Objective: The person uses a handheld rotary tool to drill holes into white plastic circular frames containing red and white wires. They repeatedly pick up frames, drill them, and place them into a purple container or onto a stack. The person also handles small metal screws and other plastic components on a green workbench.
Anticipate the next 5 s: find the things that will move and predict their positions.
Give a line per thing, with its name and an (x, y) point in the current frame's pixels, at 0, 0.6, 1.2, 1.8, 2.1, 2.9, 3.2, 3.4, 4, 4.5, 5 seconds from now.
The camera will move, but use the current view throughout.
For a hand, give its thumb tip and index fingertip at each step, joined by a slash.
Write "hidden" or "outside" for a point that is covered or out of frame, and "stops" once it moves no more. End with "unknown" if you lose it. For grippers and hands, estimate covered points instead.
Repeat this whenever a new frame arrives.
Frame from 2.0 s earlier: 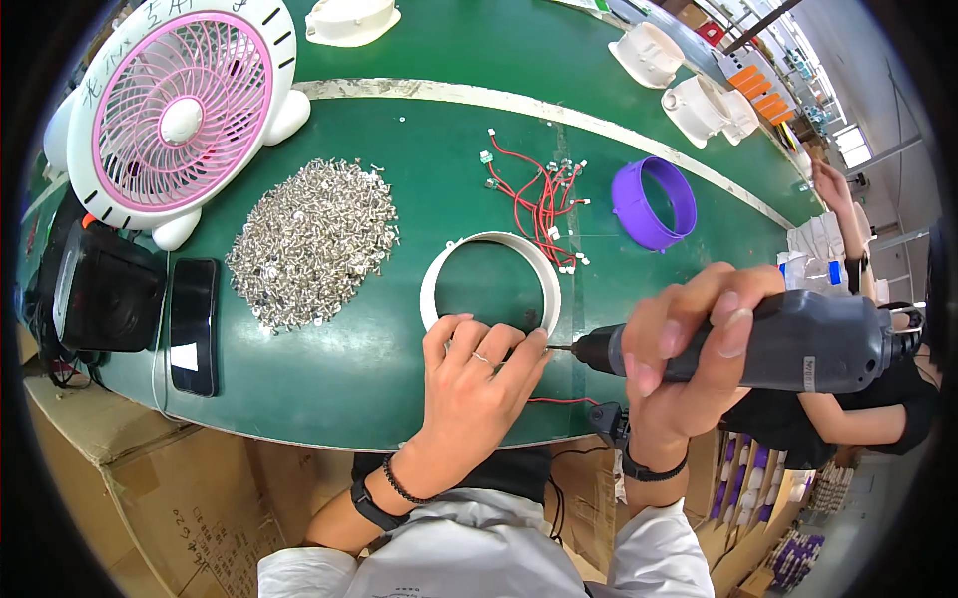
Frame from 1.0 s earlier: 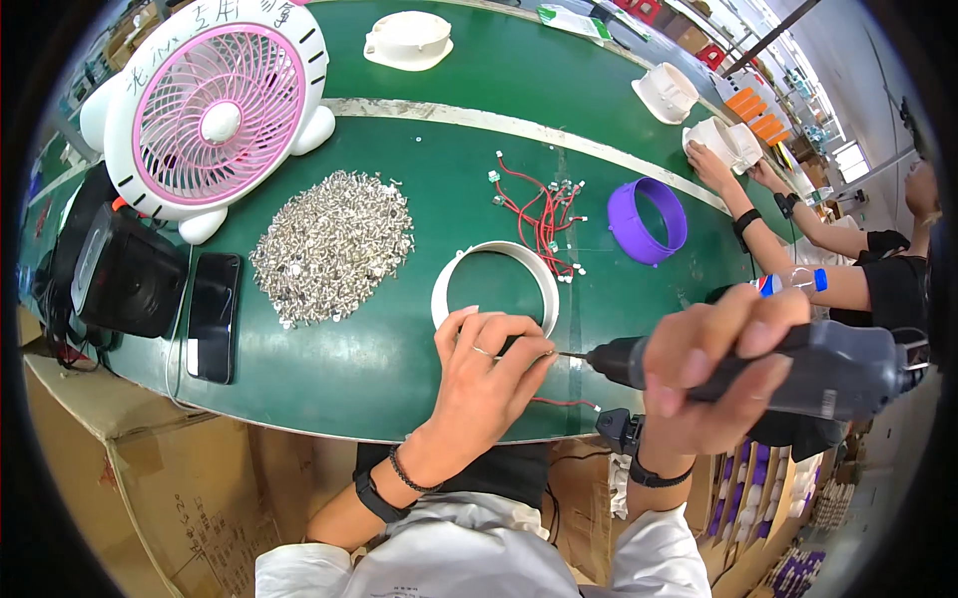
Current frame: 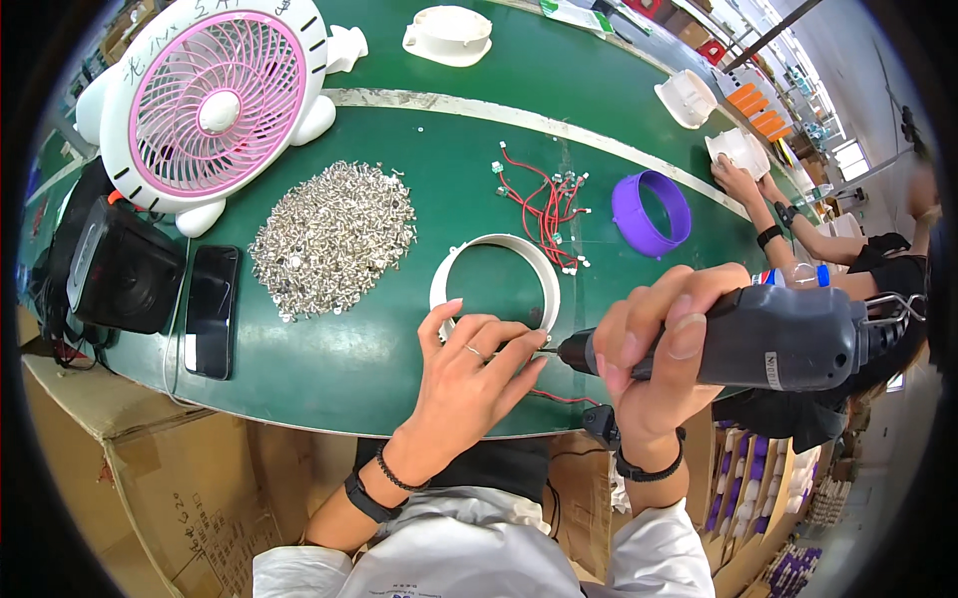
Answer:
dark gray electric screwdriver: (741, 341) (801, 364) (789, 379) (819, 385) (833, 362) (853, 370) stops
white plastic ring frame: (495, 295) (494, 288) (493, 291) (525, 303) (523, 309) (589, 133) (579, 15) (577, 45) (595, 56) (611, 68) (648, 85)
white plastic fan impeller: (344, 48) (344, 48) (344, 48) (344, 48) (344, 48) (344, 48) (344, 48) (344, 48) (344, 48) (344, 48) (572, 75)
left hand: (532, 363)/(539, 340) (506, 344)/(523, 333) (508, 369)/(520, 337) (530, 346)/(548, 324) (591, 174)/(580, 126) (552, 165)/(566, 149) (574, 30)/(575, 26) (576, 52)/(576, 50) (599, 69)/(599, 67) (615, 80)/(616, 80) (532, 107)/(528, 62)
right hand: (667, 321)/(687, 298) (788, 350)/(770, 326) (742, 352)/(759, 331) (741, 355)/(757, 331) (697, 345)/(721, 315) (662, 353)/(702, 338) (649, 353)/(680, 338) (650, 361)/(675, 347) (655, 358)/(676, 346) (654, 361)/(676, 349) (650, 353)/(670, 344)

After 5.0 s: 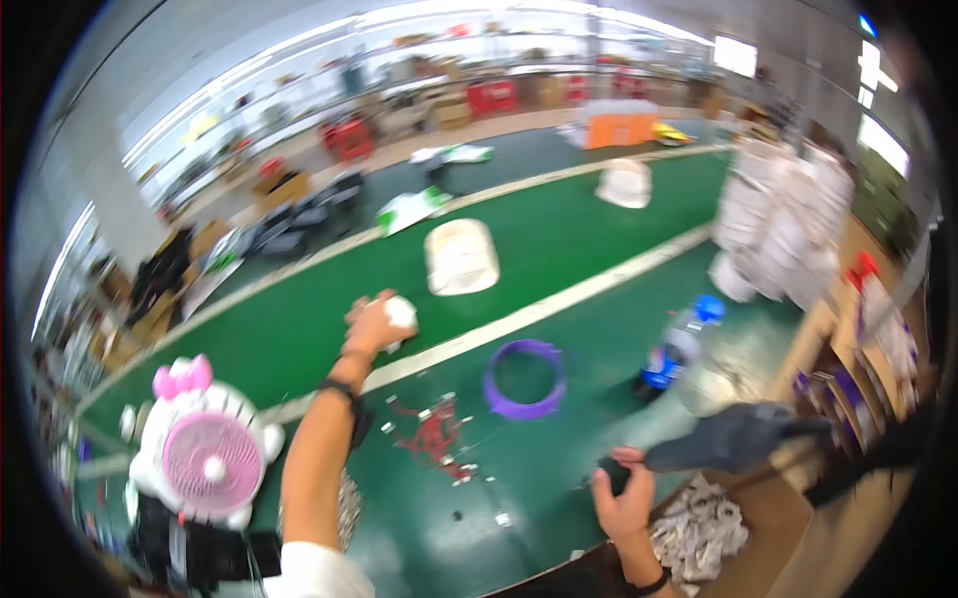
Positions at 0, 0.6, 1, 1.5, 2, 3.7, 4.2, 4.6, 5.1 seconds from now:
white plastic fan impeller: (397, 317) outside hidden hidden hidden hidden hidden hidden hidden
left hand: (410, 333)/(388, 295) outside/(691, 590) outside (403, 565)/(406, 563) (420, 562)/(413, 553) (421, 579)/(423, 573) (428, 579)/(426, 570) (416, 571)/(410, 574) (407, 562)/(399, 552)
right hand: (596, 475)/(615, 454) (565, 451)/(584, 434) (570, 442)/(586, 429) (568, 437)/(583, 425) (563, 423)/(577, 413) (639, 556)/(647, 553) (645, 550)/(657, 544) (646, 523)/(659, 517) (879, 272)/(900, 260)

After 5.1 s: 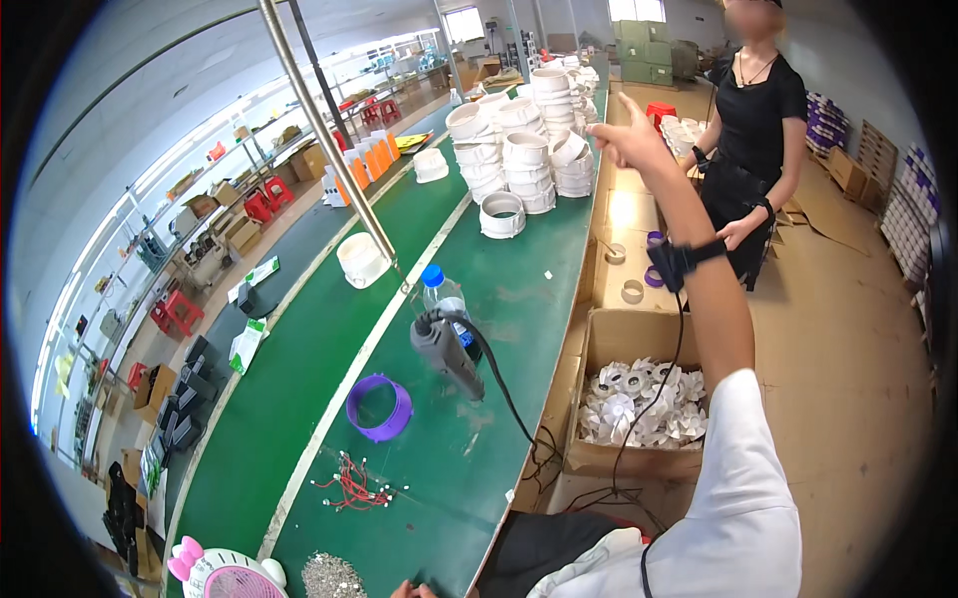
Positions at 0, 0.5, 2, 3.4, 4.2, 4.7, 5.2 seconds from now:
dark gray electric screwdriver: (446, 353) (446, 353) (505, 348) (500, 375) (500, 353) (503, 359) (444, 368)
white plastic fan impeller: hidden hidden hidden hidden (215, 560) (218, 555) (234, 510)
left hand: (417, 589)/(406, 586) outside outside (239, 517)/(217, 520) (227, 545)/(218, 553) (231, 535)/(227, 547) (287, 579)/(244, 551)
right hand: (589, 127)/(619, 97) (513, 490)/(516, 474) (489, 431)/(485, 440) (478, 420)/(481, 383) (482, 390)/(490, 364) (479, 406)/(491, 379) (436, 418)/(446, 405)

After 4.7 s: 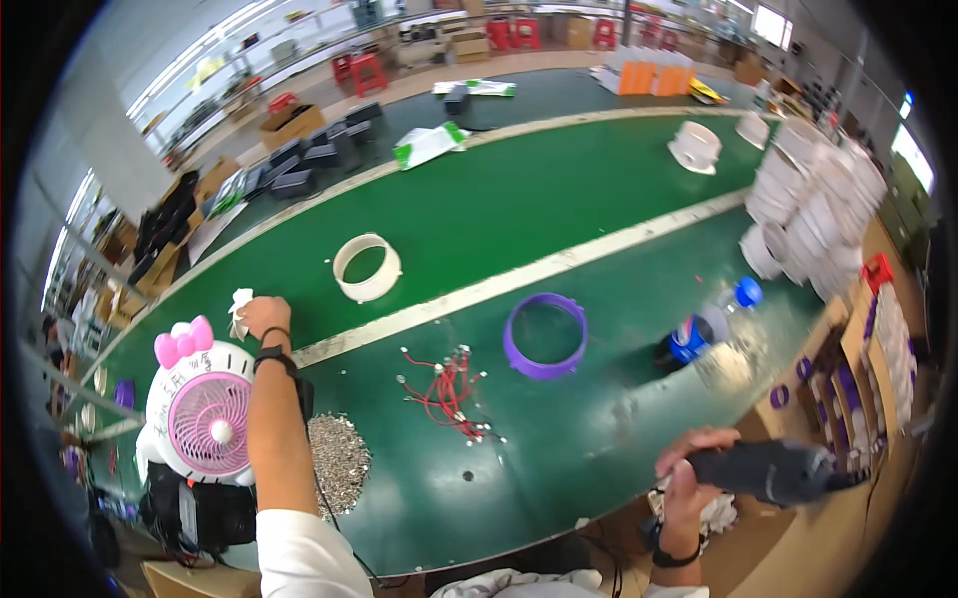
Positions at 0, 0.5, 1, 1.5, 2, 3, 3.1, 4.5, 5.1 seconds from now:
dark gray electric screwdriver: (760, 469) (766, 466) (760, 489) (757, 524) (723, 541) outside outside outside (531, 576)
white plastic ring frame: (367, 266) (367, 266) (367, 266) (409, 246) (469, 485) (520, 457) (517, 460) (513, 459) (499, 483)
white plastic fan impeller: (242, 312) (304, 386) hidden hidden hidden hidden hidden hidden hidden
red wire with white connectors: hidden hidden hidden hidden hidden (540, 526) (536, 527) hidden (519, 531)
left hand: (272, 303)/(258, 310) (317, 509)/(279, 435) outside (407, 265)/(413, 252) (481, 493)/(466, 475) (512, 514)/(515, 503) (517, 511)/(522, 500) (516, 507)/(516, 495) (482, 493)/(481, 476)
right hand: (678, 463)/(702, 439) (632, 433)/(644, 421) (646, 447)/(691, 417) (697, 459)/(726, 431) (690, 493)/(720, 459) (540, 511)/(571, 498) (546, 511)/(577, 497) (496, 513)/(518, 501) (524, 511)/(549, 493)

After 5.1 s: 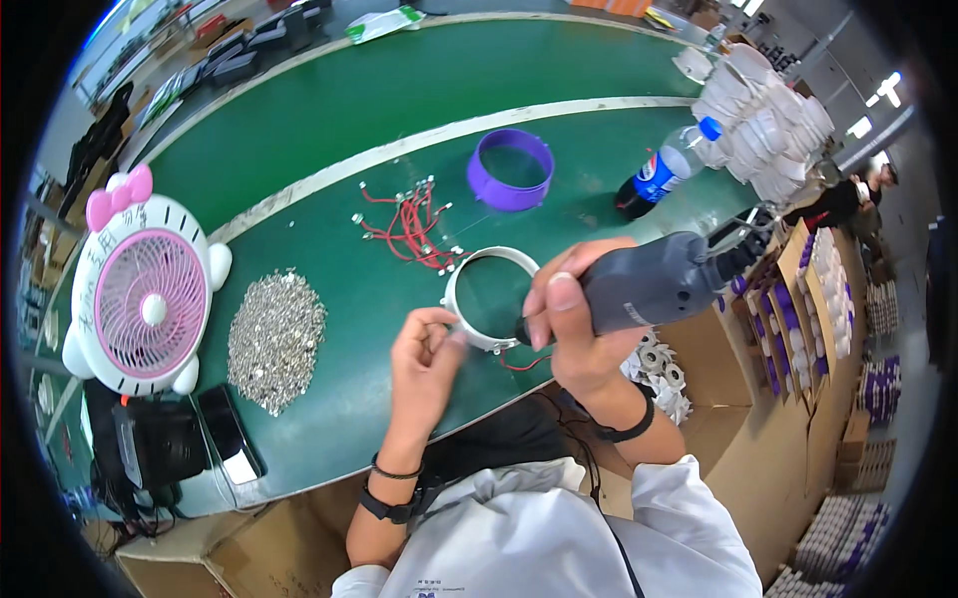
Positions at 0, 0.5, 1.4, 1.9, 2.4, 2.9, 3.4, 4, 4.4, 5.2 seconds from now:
dark gray electric screwdriver: (636, 287) (596, 298) (629, 322) (786, 263) (735, 229) (748, 224) stops
white plastic ring frame: (495, 298) (484, 297) (492, 302) (541, 299) (544, 306) (515, 303) (514, 313) (719, 399) (703, 330) (569, 149)
purple plastic ring frame: (510, 169) (510, 169) (510, 169) (510, 169) (510, 169) (510, 169) (510, 169) (510, 169) (510, 168) (539, 174)
red wire with white connectors: (519, 366) (522, 367) (526, 368) (557, 362) (557, 362) (519, 337) (473, 306) hidden hidden hidden
left hand: (463, 338)/(458, 319) (511, 357)/(507, 337) (510, 356)/(509, 336) (303, 331)/(300, 321) (497, 354)/(506, 336) (484, 361)/(506, 342) (457, 268)/(466, 250) (466, 225)/(464, 200) (502, 206)/(501, 185) (411, 379)/(411, 376)
right hand: (556, 282)/(577, 262) (535, 293)/(561, 272) (550, 299)/(575, 280) (628, 255)/(639, 243) (578, 280)/(608, 250) (510, 299)/(540, 254) (544, 301)/(542, 272) (720, 406)/(719, 391) (709, 352)/(709, 335) (658, 280)/(659, 271)

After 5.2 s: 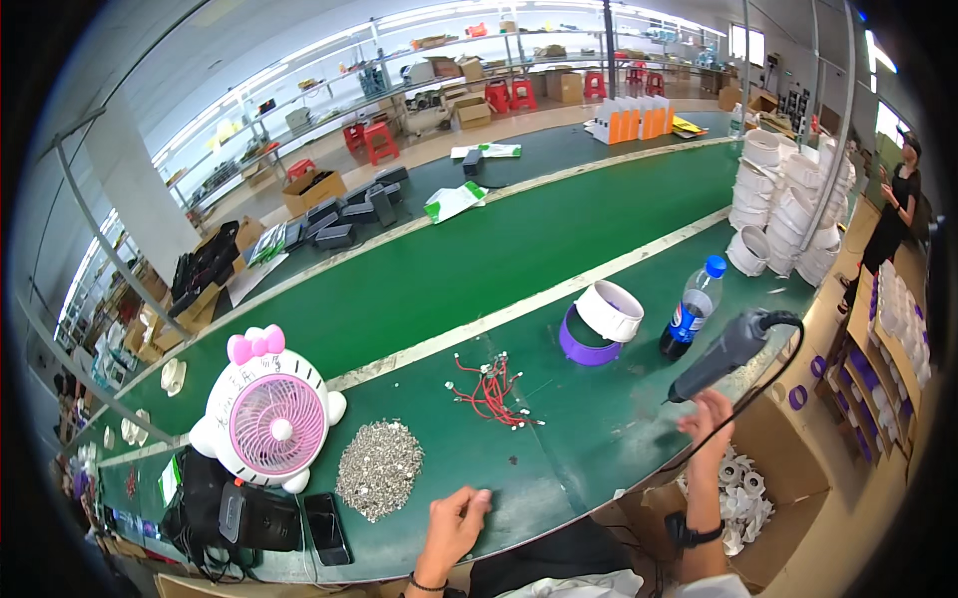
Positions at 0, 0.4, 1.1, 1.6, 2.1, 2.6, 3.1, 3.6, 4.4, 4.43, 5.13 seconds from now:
purple plastic ring frame: (590, 336) (590, 336) (590, 336) (590, 336) (590, 336) (590, 336) (590, 336) (601, 345) (426, 313) (411, 310) (355, 317)
left hand: (488, 504)/(488, 502) (444, 504)/(444, 501) (452, 496)/(444, 495) (454, 493)/(453, 484) (455, 495)/(457, 494) (469, 503)/(467, 496) (514, 483)/(511, 465) (590, 358)/(601, 346) (413, 293)/(415, 279) (394, 292)/(393, 276) (356, 321)/(359, 314)
right hand: (703, 404)/(705, 395) (638, 487)/(648, 483) (562, 466)/(567, 459) (565, 460)/(570, 456) (579, 457)/(585, 456) (585, 463)/(591, 463) (572, 476)/(577, 471) stops

